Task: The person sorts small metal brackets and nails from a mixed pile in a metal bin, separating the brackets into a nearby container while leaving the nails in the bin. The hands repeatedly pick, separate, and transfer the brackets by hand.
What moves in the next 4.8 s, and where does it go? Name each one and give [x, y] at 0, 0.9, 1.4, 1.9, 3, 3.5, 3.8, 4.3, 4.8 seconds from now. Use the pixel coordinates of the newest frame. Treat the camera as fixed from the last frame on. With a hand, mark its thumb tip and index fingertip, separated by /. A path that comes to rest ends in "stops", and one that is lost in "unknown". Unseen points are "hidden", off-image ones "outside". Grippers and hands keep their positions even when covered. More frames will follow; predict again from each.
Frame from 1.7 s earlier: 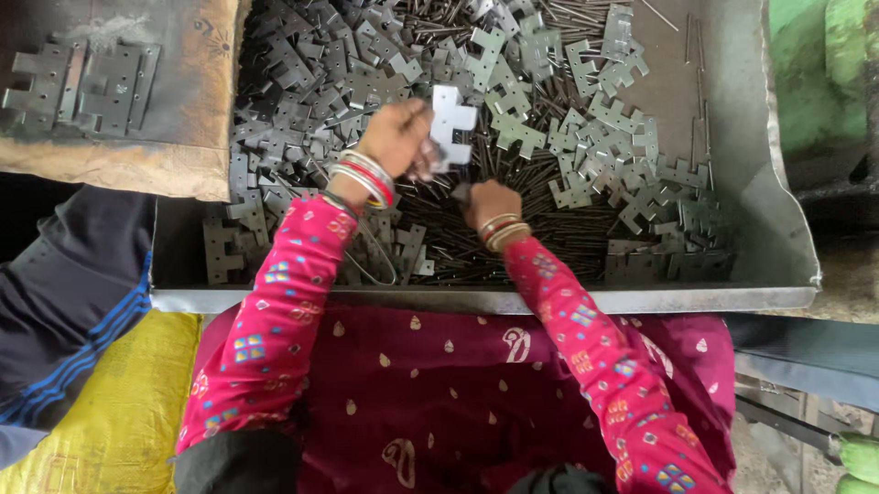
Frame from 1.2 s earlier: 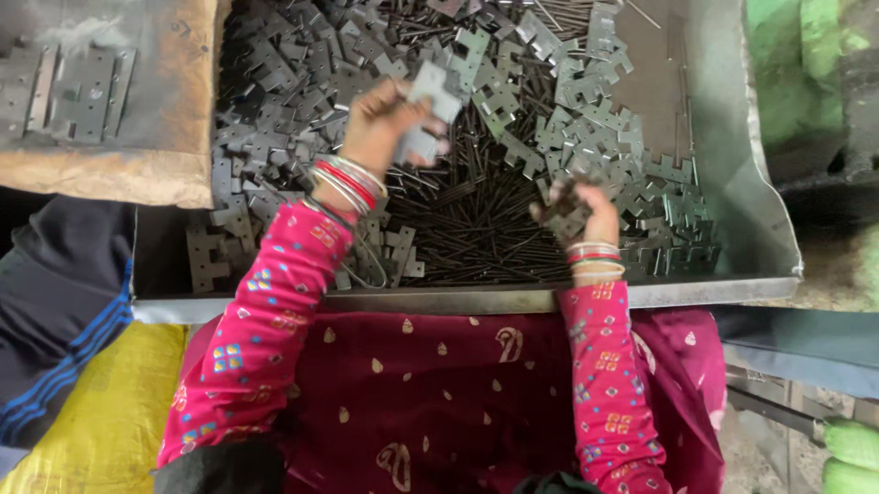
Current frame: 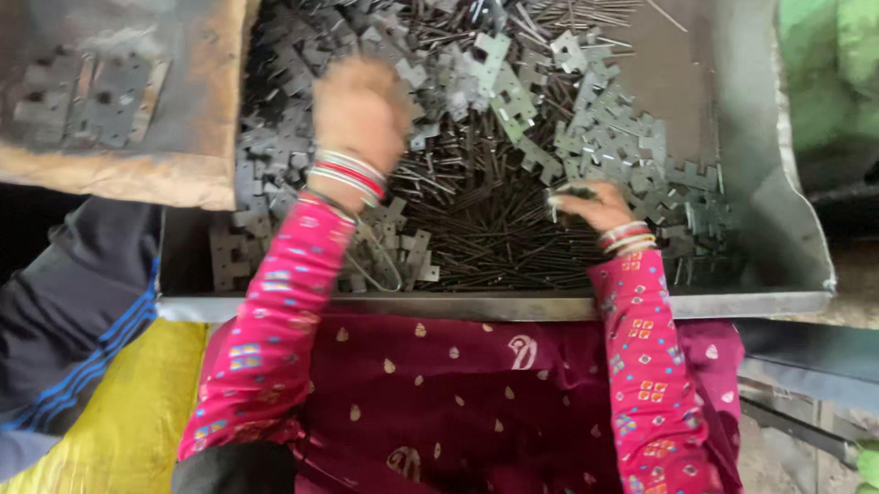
notched metal hinge bracket: hidden [502, 168] [467, 182] [483, 195] [172, 31] [108, 63] hidden hidden hidden
notched metal hinge bracket: [569, 198] [523, 208] [547, 221] [495, 219] [181, 33] [128, 65] hidden hidden hidden
notched metal hinge bracket: hidden hidden hidden hidden hidden hidden hidden [391, 101] [445, 87]
notched metal hinge bracket: hidden hidden hidden hidden hidden [604, 149] [645, 191] [498, 174] [558, 168]
left hand: [393, 111]/[378, 85] [493, 175]/[492, 163] [462, 177]/[457, 178] [477, 193]/[469, 190] [168, 61]/[153, 26] [376, 150]/[372, 145] [347, 154]/[343, 157] [393, 111]/[385, 95] [418, 111]/[432, 81]
right hand: [562, 198]/[560, 192] [521, 227]/[529, 213] [529, 235]/[531, 230] [512, 227]/[507, 220] [578, 199]/[596, 193] [591, 171]/[602, 166] [689, 187]/[662, 181] [486, 164]/[480, 174] [534, 168]/[533, 167]

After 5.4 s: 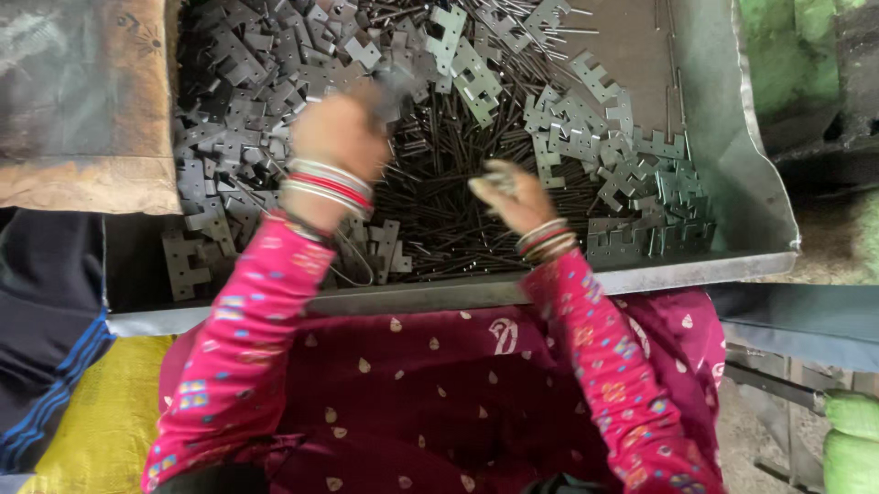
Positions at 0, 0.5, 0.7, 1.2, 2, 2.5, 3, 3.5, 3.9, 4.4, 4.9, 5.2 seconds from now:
notched metal hinge bracket: [391, 91] [139, 106] [5, 115] [5, 115] [5, 115] hidden hidden hidden hidden hidden hidden hidden
notched metal hinge bracket: [398, 85] [158, 98] [32, 105] [32, 105] [32, 105] hidden hidden hidden hidden hidden hidden hidden
notched metal hinge bracket: hidden hidden hidden [364, 114] [461, 145] [267, 39] [136, 78] [0, 118] [0, 118] [0, 118] [0, 118] hidden
notched metal hinge bracket: hidden hidden [534, 165] [510, 162] [524, 190] [278, 41] [157, 75] [33, 111] [33, 111] [33, 111] [33, 111] hidden
notched metal hinge bracket: hidden hidden hidden hidden [368, 168] [368, 168] [368, 168] [372, 150] [362, 115] [394, 117] [479, 184] [369, 106]
notched metal hinge bracket: hidden hidden hidden hidden hidden hidden [577, 152] [603, 149] [480, 159] [528, 154] [488, 180] [373, 105]
left hand: [360, 136]/[346, 131] [119, 55]/[10, 6] [316, 104]/[289, 57] [357, 124]/[353, 102] [473, 157]/[463, 133] [276, 83]/[268, 81] [15, 60]/outside [387, 160]/[383, 149] [373, 130]/[370, 119] [391, 88]/[392, 89] [477, 208]/[471, 186] [349, 137]/[349, 122]
right hand: [486, 183]/[494, 168] [540, 189]/[536, 158] [545, 163]/[541, 139] [492, 159]/[479, 152] [528, 169]/[510, 173] [550, 174]/[566, 151] [561, 165]/[563, 151] [609, 170]/[600, 143] [454, 165]/[458, 168] [501, 165]/[502, 162] [504, 183]/[478, 192] [543, 147]/[570, 139]

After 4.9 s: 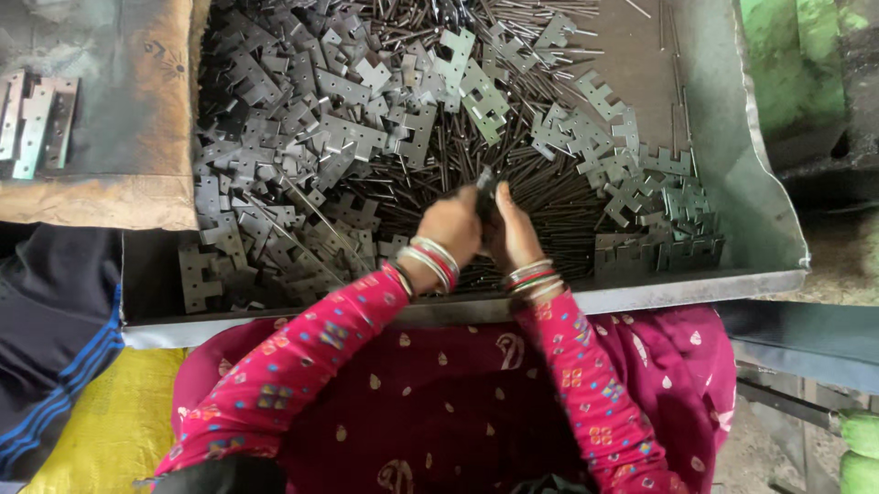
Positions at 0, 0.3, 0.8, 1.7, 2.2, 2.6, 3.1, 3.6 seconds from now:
notched metal hinge bracket: [481, 189] [372, 115] [272, 121] [50, 136] [50, 136] hidden hidden hidden
notched metal hinge bracket: [489, 185] [375, 112] [276, 111] [77, 110] [77, 110] hidden hidden hidden
notched metal hinge bracket: hidden hidden hidden [389, 119] [394, 95] [465, 148] [347, 82] hidden
notched metal hinge bracket: hidden hidden [585, 136] [567, 147] [427, 173] [521, 192] [355, 88] hidden
left hand: [480, 214]/[474, 192] [355, 145]/[355, 131] [149, 92]/[82, 68] [387, 95]/[384, 93] [369, 97]/[374, 72] [479, 167]/[464, 143] [325, 118]/[322, 86] [195, 72]/[128, 51]
right hand: [507, 189]/[482, 198] [546, 155]/[574, 146] [572, 161]/[591, 153] [579, 124]/[559, 135] [426, 185]/[432, 176] [527, 164]/[508, 166] [582, 200]/[604, 189] [611, 199]/[631, 189]

